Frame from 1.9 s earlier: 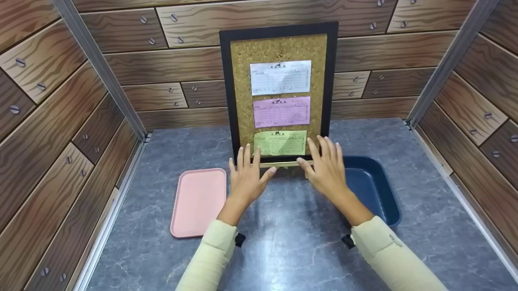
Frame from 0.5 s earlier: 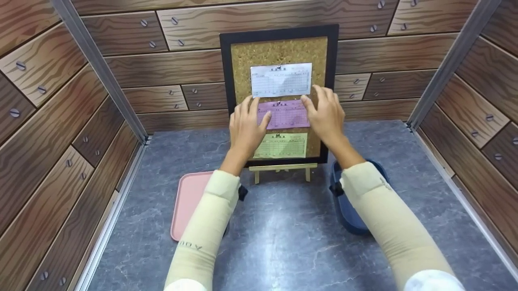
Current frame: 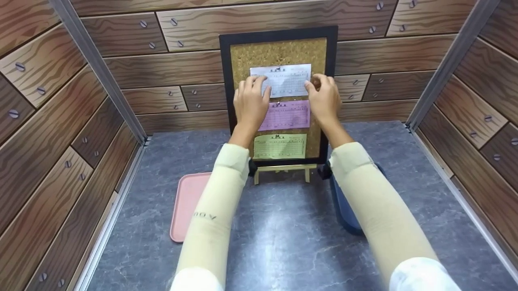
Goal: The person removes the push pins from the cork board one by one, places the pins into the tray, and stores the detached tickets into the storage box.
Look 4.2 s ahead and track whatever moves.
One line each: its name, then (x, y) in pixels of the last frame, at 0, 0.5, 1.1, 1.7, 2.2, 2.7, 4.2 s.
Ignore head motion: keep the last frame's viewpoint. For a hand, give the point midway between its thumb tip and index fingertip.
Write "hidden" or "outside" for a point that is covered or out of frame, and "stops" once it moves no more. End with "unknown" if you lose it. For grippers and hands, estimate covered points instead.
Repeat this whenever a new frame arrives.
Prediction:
left hand: (276, 88) (282, 79) (284, 75) stops

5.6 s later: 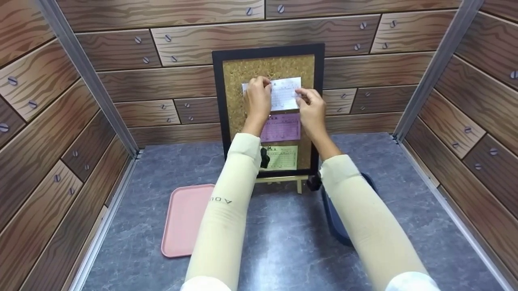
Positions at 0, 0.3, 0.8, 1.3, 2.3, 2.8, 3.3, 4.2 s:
white paper ticket: (273, 95) (272, 95) (272, 95) (271, 96) (285, 105) (301, 118) (328, 140) (356, 179)
small push pin: hidden hidden hidden hidden (244, 109) (228, 132) (218, 156) (197, 198)
left hand: (277, 90) (277, 90) (275, 92) (274, 93) (252, 114) (236, 137) (227, 161) (206, 198)
right hand: (303, 100) (303, 100) (302, 100) (302, 101) (315, 111) (333, 125) (357, 148) (383, 189)

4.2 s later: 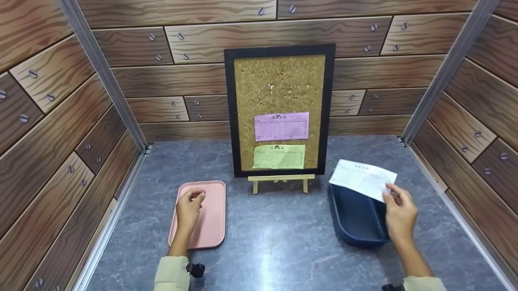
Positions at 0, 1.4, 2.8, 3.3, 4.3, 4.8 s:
white paper ticket: (363, 179) (361, 205) (347, 212) stops
small push pin: (204, 193) hidden hidden hidden hidden (207, 213)
left hand: (213, 194) (216, 214) (243, 169) (259, 154) (280, 125) (284, 120)
right hand: (390, 190) (387, 209) (365, 176) (348, 161) (320, 132) (315, 125)

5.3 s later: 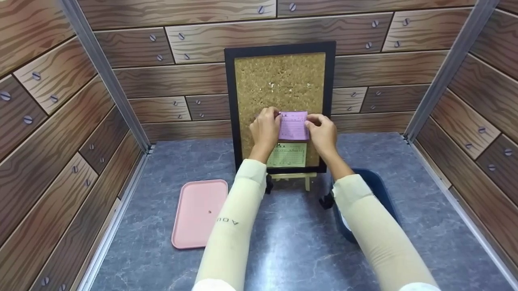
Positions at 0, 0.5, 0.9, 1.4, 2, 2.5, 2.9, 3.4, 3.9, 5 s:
purple paper ticket: (283, 126) (283, 125) (284, 125) (284, 126) (284, 126) (284, 128) (286, 130) (302, 133) (324, 144) (367, 182)
small push pin: (279, 113) (279, 113) hidden hidden hidden hidden hidden (249, 139) (225, 155) (205, 193)
left hand: (286, 119) (286, 119) (287, 118) (288, 119) (288, 120) (286, 125) (277, 130) (255, 143) (234, 159) (214, 194)
right hand: (312, 124) (312, 124) (310, 126) (311, 125) (311, 125) (311, 127) (315, 127) (333, 135) (356, 148) (396, 192)

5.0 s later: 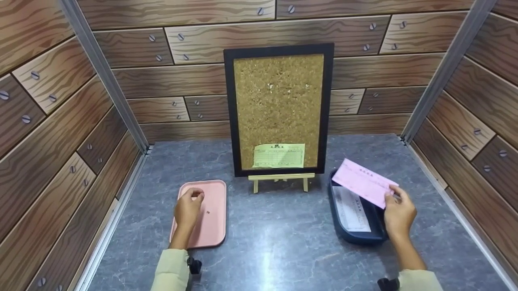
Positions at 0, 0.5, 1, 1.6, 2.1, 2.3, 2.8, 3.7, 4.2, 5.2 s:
purple paper ticket: (364, 183) (364, 195) (359, 202) (356, 207) stops
small push pin: (203, 193) (202, 200) (204, 207) stops
left hand: (212, 195) (212, 203) (209, 204) (220, 201) (243, 182) (255, 174) (271, 156) (280, 149) stops
right hand: (393, 192) (388, 199) (392, 202) (396, 204) (345, 177) (332, 169) (315, 157) (303, 149) (296, 149) (304, 161)

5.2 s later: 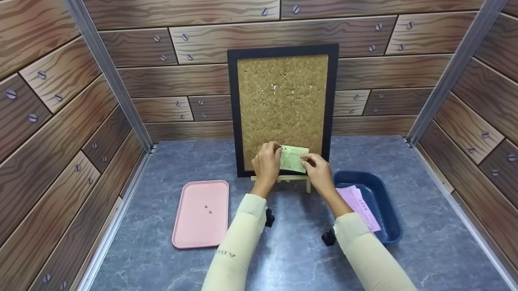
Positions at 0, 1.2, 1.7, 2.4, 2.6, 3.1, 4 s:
green paper ticket: (284, 158) (285, 157) (285, 157) (285, 157) (286, 157) (299, 157) (345, 168)
small push pin: (280, 146) (281, 146) (281, 146) (280, 151) (278, 155) (258, 164) (217, 186)
left hand: (287, 151) (287, 151) (288, 151) (288, 156) (286, 159) (265, 167) (226, 187)
right hand: (308, 162) (310, 156) (310, 155) (312, 155) (313, 155) (325, 157) (375, 173)

